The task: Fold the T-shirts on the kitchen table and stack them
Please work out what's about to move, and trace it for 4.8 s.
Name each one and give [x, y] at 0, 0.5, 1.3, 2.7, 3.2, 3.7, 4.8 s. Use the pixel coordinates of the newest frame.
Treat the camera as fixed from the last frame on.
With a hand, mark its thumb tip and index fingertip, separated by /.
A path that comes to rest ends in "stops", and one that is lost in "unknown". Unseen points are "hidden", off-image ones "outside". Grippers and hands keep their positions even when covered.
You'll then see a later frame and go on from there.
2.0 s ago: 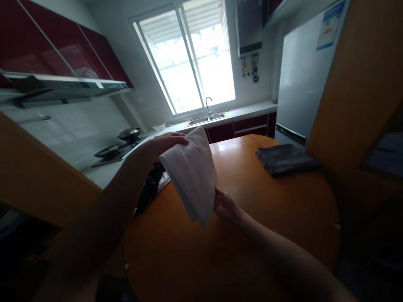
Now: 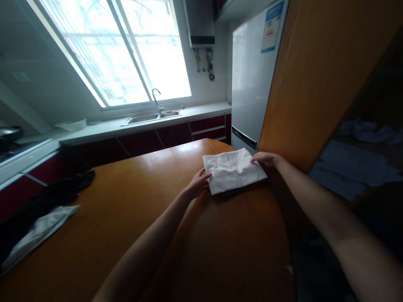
white folded T-shirt: [234, 170] [233, 161] [236, 169] [234, 170] [236, 173] stops
left hand: [214, 174]/[211, 169] [214, 168]/[213, 156] [222, 177]/[213, 161] [208, 161]/[205, 156] [228, 166]/[224, 158] [228, 162]/[224, 155] [145, 242]/[147, 224]
right hand: [249, 163]/[249, 160] [249, 149]/[247, 149] [252, 160]/[249, 153] [259, 164]/[259, 162] [236, 155]/[238, 151] [246, 161]/[246, 156] [157, 232]/[165, 215]

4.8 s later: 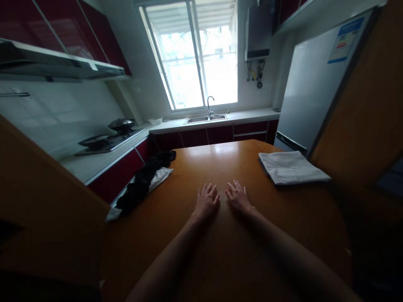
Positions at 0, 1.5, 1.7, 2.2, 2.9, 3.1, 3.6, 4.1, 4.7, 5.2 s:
black Nike T-shirt: [150, 170] [150, 170] [153, 176] [183, 179] [192, 181] [204, 181] [213, 185] [211, 191] [203, 202] [213, 200]
left hand: [219, 196]/[217, 187] [150, 192]/[143, 188] [153, 186]/[154, 185] [212, 195]/[214, 194] [209, 190]/[206, 186] [210, 190]/[212, 185] [199, 186]/[200, 191] [188, 188]/[188, 185] [162, 210]/[164, 206] [177, 195]/[178, 186]
right hand: [227, 192]/[229, 184] [226, 197]/[227, 190] [226, 197]/[227, 190] [226, 197]/[227, 189] [220, 198]/[215, 192] [218, 200]/[216, 192] [240, 189]/[236, 181] [231, 192]/[232, 186] [230, 191]/[229, 185] [238, 203]/[228, 201]

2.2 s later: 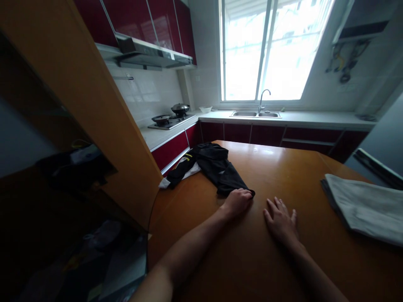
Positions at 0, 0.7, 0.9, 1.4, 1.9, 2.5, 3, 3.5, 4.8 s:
black Nike T-shirt: [219, 169] [228, 174] [241, 179] [249, 186] [246, 192] [237, 201] [248, 204] [270, 231] [256, 241]
left hand: [251, 201]/[253, 200] [249, 194]/[246, 187] [250, 194]/[253, 190] [239, 186]/[237, 190] [226, 183]/[227, 179] [200, 195]/[202, 191] [216, 186]/[218, 177] [212, 214]/[213, 208] [200, 216]/[200, 200]
right hand: [267, 209]/[269, 200] [261, 209]/[257, 199] [259, 210]/[257, 199] [290, 209]/[285, 197] [275, 207]/[276, 199] [275, 205]/[274, 198] [284, 225]/[270, 217] [315, 254]/[307, 244] outside/[342, 279]

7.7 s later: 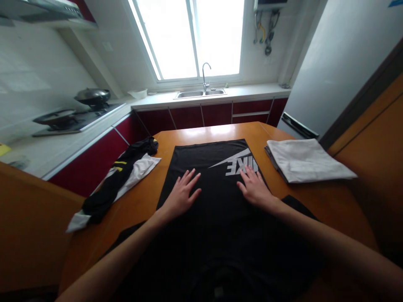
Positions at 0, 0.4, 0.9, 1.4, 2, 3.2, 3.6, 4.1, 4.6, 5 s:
black Nike T-shirt: [217, 206] [217, 206] [217, 206] [217, 206] [217, 206] [221, 211] [222, 212] [221, 210] [221, 214] [221, 214]
left hand: [198, 189]/[199, 174] [181, 248]/[184, 222] [151, 247]/[151, 224] [180, 212]/[174, 197] [148, 213]/[151, 206] [154, 228]/[151, 224] [154, 221]/[160, 218] [155, 222]/[151, 224] [192, 237]/[197, 221] outside/[222, 272]
right hand: [239, 182]/[241, 171] [266, 234]/[261, 211] [293, 232]/[292, 211] [261, 201]/[264, 184] [265, 198]/[264, 184] [261, 200]/[263, 188] [261, 200]/[263, 187] [261, 200]/[263, 187] [259, 218]/[255, 200] outside/[245, 269]

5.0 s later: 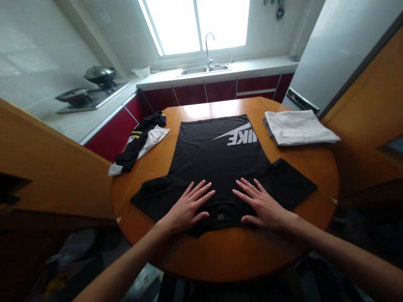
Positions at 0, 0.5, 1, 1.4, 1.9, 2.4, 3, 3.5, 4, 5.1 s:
left hand: [209, 216]/[217, 194] [210, 222]/[218, 198] [202, 172]/[201, 159] [214, 137]/[210, 129] [211, 128]/[209, 123] [197, 125]/[193, 122] [172, 142]/[170, 136] [138, 189]/[135, 182] [135, 204]/[131, 204] [162, 176]/[165, 171]
right hand: [243, 218]/[233, 193] [244, 231]/[232, 199] [240, 177]/[239, 161] [225, 137]/[228, 128] [226, 123]/[232, 118] [234, 117]/[241, 113] [197, 153]/[198, 142] [172, 194]/[165, 178] [169, 203]/[163, 187] [180, 169]/[178, 165]

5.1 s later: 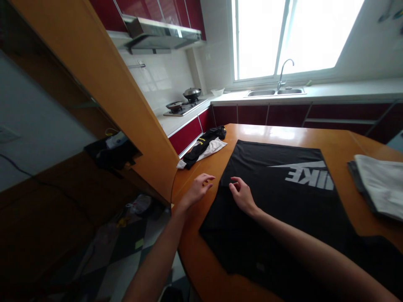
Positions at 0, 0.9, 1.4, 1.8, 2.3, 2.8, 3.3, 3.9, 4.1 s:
left hand: [214, 184]/[218, 180] [221, 185]/[220, 186] [223, 205]/[227, 192] [227, 209]/[226, 189] [222, 193]/[224, 181] [223, 213]/[225, 193] [216, 204]/[216, 187] [218, 199]/[222, 185] [227, 211]/[231, 194]
right hand: [231, 184]/[230, 179] [233, 189]/[228, 180] [231, 192]/[226, 190] [230, 192]/[226, 189] [231, 192]/[225, 189] [231, 192]/[226, 185] [231, 193]/[226, 186] [232, 188]/[227, 181] [238, 178]/[232, 172]

